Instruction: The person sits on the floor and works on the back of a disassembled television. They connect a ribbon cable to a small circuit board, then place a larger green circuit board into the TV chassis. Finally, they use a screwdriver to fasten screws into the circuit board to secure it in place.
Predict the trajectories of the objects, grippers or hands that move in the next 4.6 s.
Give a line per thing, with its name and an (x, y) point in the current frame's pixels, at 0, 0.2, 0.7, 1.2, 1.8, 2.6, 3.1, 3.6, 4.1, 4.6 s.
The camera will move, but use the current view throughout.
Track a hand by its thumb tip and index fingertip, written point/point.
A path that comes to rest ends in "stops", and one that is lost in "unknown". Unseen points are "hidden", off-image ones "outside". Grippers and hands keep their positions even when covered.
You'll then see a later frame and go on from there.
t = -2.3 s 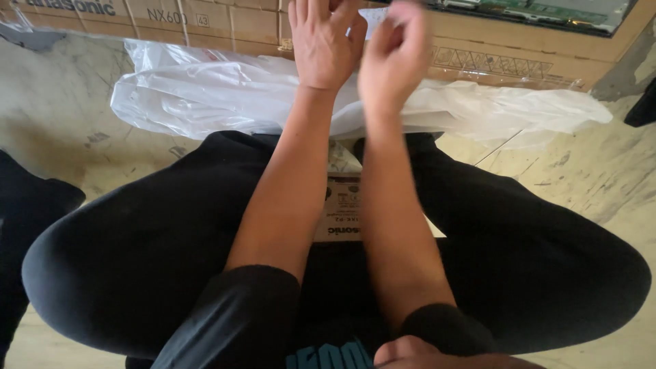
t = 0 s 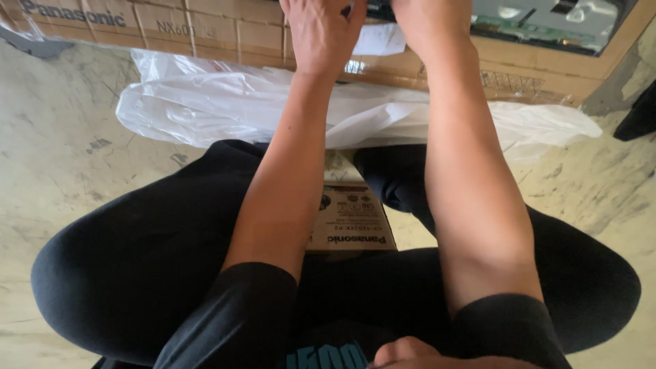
right hand: (388, 8)/(394, 19) outside/(395, 3) outside (375, 2)/(389, 0) outside outside outside outside stops

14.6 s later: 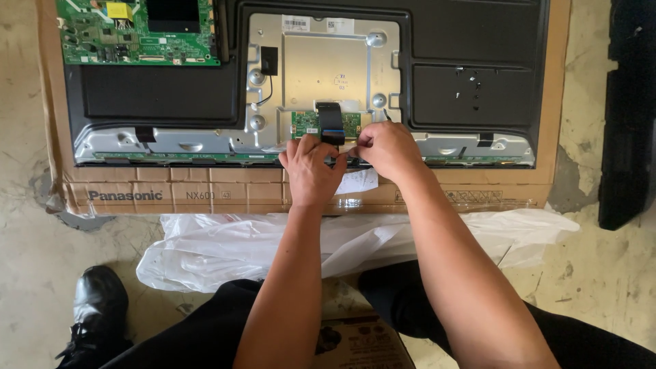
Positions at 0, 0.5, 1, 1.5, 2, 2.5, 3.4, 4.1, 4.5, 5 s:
left hand: (344, 157)/(334, 158) (343, 156)/(334, 159) (344, 158)/(334, 159) (344, 159)/(333, 160) (338, 160)/(334, 160) (330, 160)/(336, 157) (339, 160)/(335, 159) stops

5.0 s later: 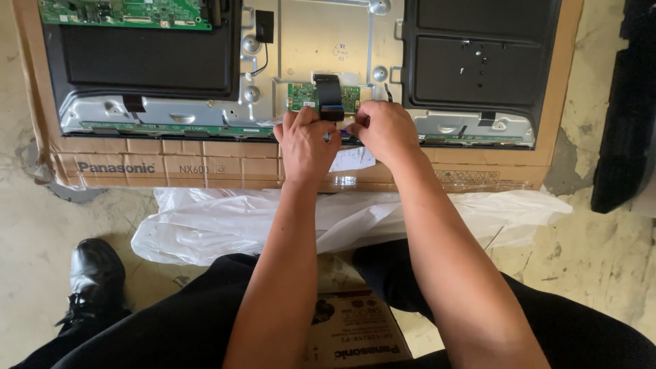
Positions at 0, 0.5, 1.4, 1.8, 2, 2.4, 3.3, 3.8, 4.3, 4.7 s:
left hand: (337, 133)/(333, 133) (335, 131)/(333, 130) (338, 131)/(333, 128) (339, 130)/(335, 130) (338, 131)/(334, 130) (338, 131)/(333, 132) (342, 149)/(336, 157) (342, 145)/(340, 152) stops
right hand: (352, 128)/(357, 127) (341, 169)/(343, 141) (348, 156)/(343, 129) (351, 158)/(340, 129) (351, 157)/(339, 129) (351, 157)/(342, 132) (343, 122)/(340, 103) (341, 124)/(336, 106) (342, 124)/(335, 106) (341, 125)/(340, 110)

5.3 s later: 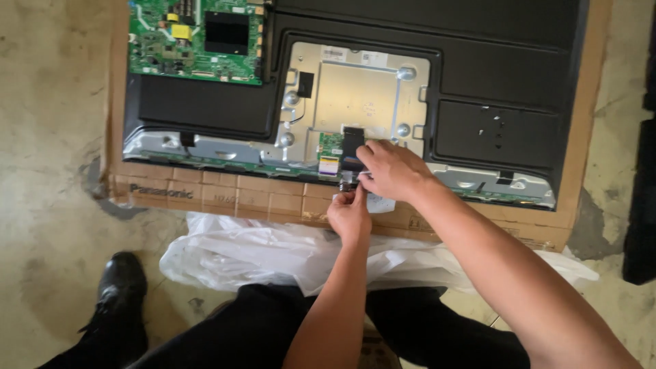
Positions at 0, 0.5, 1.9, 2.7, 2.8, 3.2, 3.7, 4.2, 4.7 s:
left hand: (366, 186)/(361, 198) (364, 186)/(358, 199) (368, 188)/(363, 200) (368, 187)/(367, 203) (367, 186)/(367, 203) (364, 185)/(365, 202) (358, 194)/(359, 202) (357, 195)/(340, 188) (358, 194)/(342, 184)
right hand: (365, 173)/(367, 160) (364, 177)/(366, 161) (371, 180)/(367, 163) (371, 177)/(369, 161) (370, 179)/(368, 163) (367, 180)/(367, 167) (380, 168)/(373, 161) (380, 172)/(380, 163) (367, 176)/(369, 166)

